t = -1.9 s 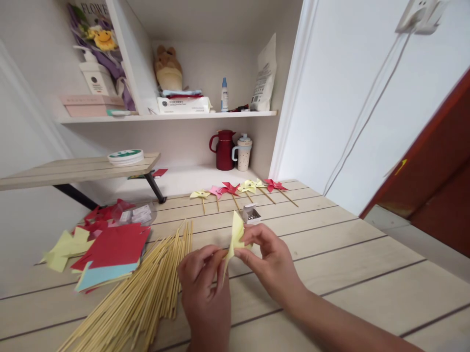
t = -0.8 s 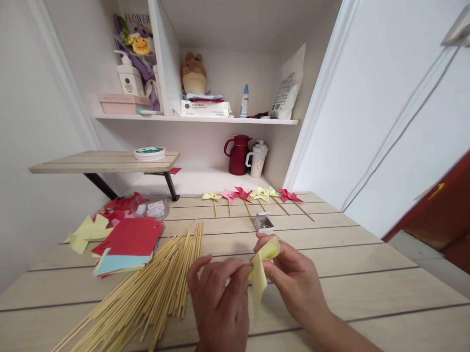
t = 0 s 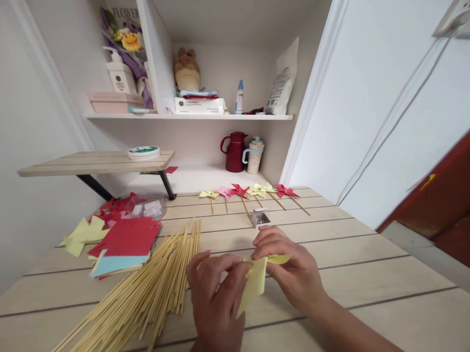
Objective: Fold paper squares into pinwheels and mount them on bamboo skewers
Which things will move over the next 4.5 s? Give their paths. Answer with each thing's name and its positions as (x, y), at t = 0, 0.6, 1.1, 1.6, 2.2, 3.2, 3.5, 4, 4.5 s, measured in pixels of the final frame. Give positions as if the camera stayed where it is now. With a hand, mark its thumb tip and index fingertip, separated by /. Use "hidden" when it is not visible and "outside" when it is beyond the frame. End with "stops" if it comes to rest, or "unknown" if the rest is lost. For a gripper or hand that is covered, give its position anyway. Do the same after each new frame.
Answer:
yellow paper pinwheel: (258, 274) (255, 264) (262, 274) (257, 271) (268, 229) (260, 244) (264, 246) stops
left hand: (237, 270)/(250, 266) (232, 268)/(248, 263) (233, 270)/(254, 267) (232, 267)/(251, 267) (221, 268)/(210, 242) (156, 329)/(163, 333) (161, 288)/(165, 295) (182, 269)/(179, 275) (185, 268)/(179, 273)
right hand: (257, 260)/(256, 260) (259, 258)/(256, 257) (263, 266)/(257, 264) (259, 260)/(255, 264) (265, 233)/(267, 226) (262, 246)/(265, 238) stops

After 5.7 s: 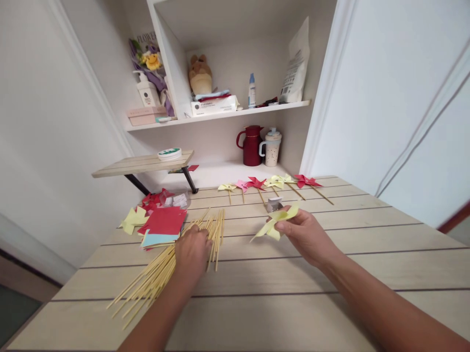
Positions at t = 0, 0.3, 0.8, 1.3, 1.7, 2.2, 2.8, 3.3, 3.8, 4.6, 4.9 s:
yellow paper pinwheel: (273, 223) (273, 224) (285, 207) (301, 195) (306, 191) (286, 231) (283, 238) (285, 237) (289, 239) (287, 235) (290, 235)
bamboo skewer: hidden hidden (219, 216) (211, 224) (242, 217) (245, 215) (254, 221) (239, 222) (250, 224) (253, 221) (254, 222)
left hand: (208, 241)/(207, 243) (213, 237)/(209, 242) (212, 223)/(214, 227) (207, 225)/(209, 234) (247, 207)/(247, 213) (248, 210)/(250, 210) (257, 215)/(263, 226) (237, 209)/(246, 216) (257, 221)/(257, 222) stops
right hand: (274, 225)/(276, 219) (274, 226)/(275, 221) (285, 211)/(282, 204) (301, 197)/(299, 195) (307, 193)/(305, 192) (285, 227)/(287, 227) (287, 231)/(280, 233) (289, 230)/(284, 234) (292, 232)/(286, 234) (291, 227)/(284, 228) (294, 228)/(287, 229)

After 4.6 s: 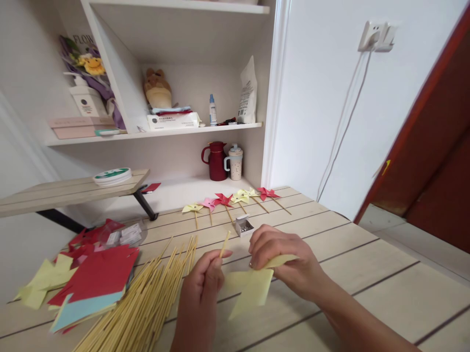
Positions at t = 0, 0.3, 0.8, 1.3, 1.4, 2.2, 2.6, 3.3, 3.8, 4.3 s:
yellow paper pinwheel: (256, 281) (259, 280) (258, 280) (257, 277) (257, 274) (257, 273) (256, 273) (252, 273) stops
bamboo skewer: (220, 260) (221, 261) (232, 265) (230, 265) (231, 265) (234, 266) (229, 266) (225, 261) (224, 259) (220, 257)
left hand: (224, 258)/(228, 256) (224, 257)/(226, 259) (234, 264)/(239, 265) (233, 270)/(233, 262) (231, 271)/(234, 261) (232, 272)/(237, 263) (230, 272)/(231, 263) (227, 257)/(235, 270) (227, 257)/(227, 262) (225, 256)/(226, 268)

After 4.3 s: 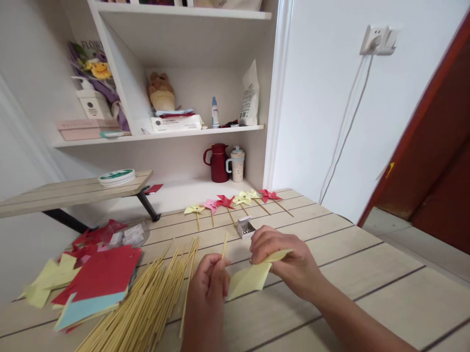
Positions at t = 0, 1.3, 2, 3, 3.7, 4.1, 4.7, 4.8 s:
yellow paper pinwheel: (256, 272) (260, 276) (261, 274) (263, 275) (266, 280) (263, 277) (267, 281) (267, 281)
bamboo skewer: (223, 258) (244, 269) (248, 268) (240, 266) (247, 270) stops
left hand: (227, 257)/(229, 269) (247, 270)/(254, 274) (248, 275)/(257, 280) (243, 265)/(248, 281) (250, 270)/(256, 286) (247, 277)/(258, 284) (246, 275)/(258, 288) (246, 276)/(257, 288)
right hand: (259, 264)/(254, 265) (261, 264)/(257, 268) (261, 262)/(256, 267) (262, 266)/(259, 269) (263, 269)/(259, 272) stops

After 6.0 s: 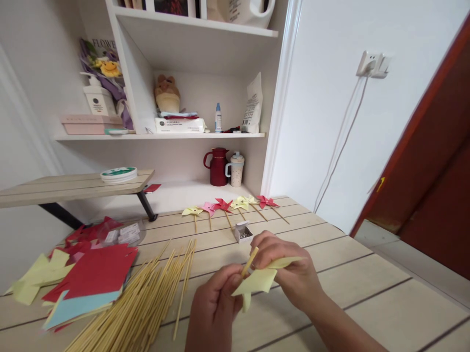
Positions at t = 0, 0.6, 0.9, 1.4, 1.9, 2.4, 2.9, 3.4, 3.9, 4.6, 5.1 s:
yellow paper pinwheel: (262, 278) (263, 282) (266, 281) (268, 285) (268, 284) (274, 289) (276, 295) (268, 281) (255, 259) (258, 267) (236, 253)
bamboo skewer: (245, 271) (246, 273) (248, 272) (248, 276) (252, 276) (256, 280) (256, 282) (252, 273) (240, 256) (243, 265) (228, 271)
left hand: (248, 271)/(252, 277) (247, 275)/(253, 276) (251, 275)/(256, 278) (243, 287)/(253, 282) (237, 295)/(246, 276) (241, 291)/(244, 280) (241, 295)/(245, 280) (235, 293)/(242, 273) (224, 268)/(237, 254) (223, 275)/(239, 263) (226, 270)/(234, 268)
right hand: (258, 268)/(257, 272) (260, 270)/(258, 275) (263, 272)/(259, 274) (263, 273)/(262, 277) (261, 273)/(263, 278) (266, 284)/(283, 281) (268, 279)/(270, 273) (261, 264)/(261, 263) (255, 253)/(257, 254) (260, 256)/(259, 259) (239, 252)/(240, 248)

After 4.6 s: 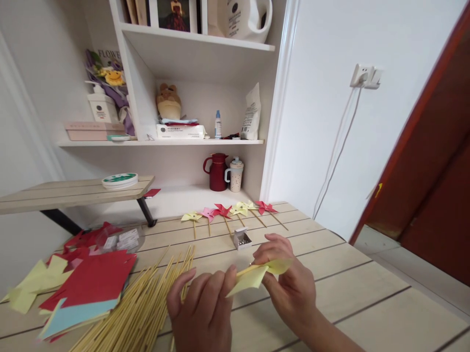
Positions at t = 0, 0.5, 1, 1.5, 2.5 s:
yellow paper pinwheel: (256, 275) (234, 260) (212, 248) (192, 246) (185, 245)
bamboo skewer: (241, 273) (227, 279) (211, 293) (206, 283) (209, 277)
left hand: (221, 283)/(238, 271) (225, 278)/(233, 276) (219, 265)/(218, 260) (201, 264)/(200, 260) (201, 259)/(206, 259)
right hand: (258, 264)/(257, 267) (238, 259)/(239, 255) (262, 236)/(257, 235) (207, 307)/(213, 293) (223, 273)/(216, 280)

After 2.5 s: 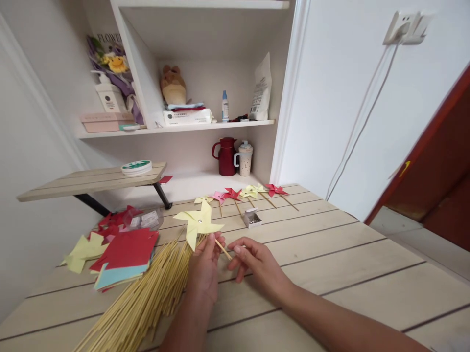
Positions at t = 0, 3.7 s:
yellow paper pinwheel: (199, 222) (293, 186)
bamboo skewer: (222, 248) (303, 195)
right hand: (234, 245)/(228, 251) (306, 198)/(306, 199)

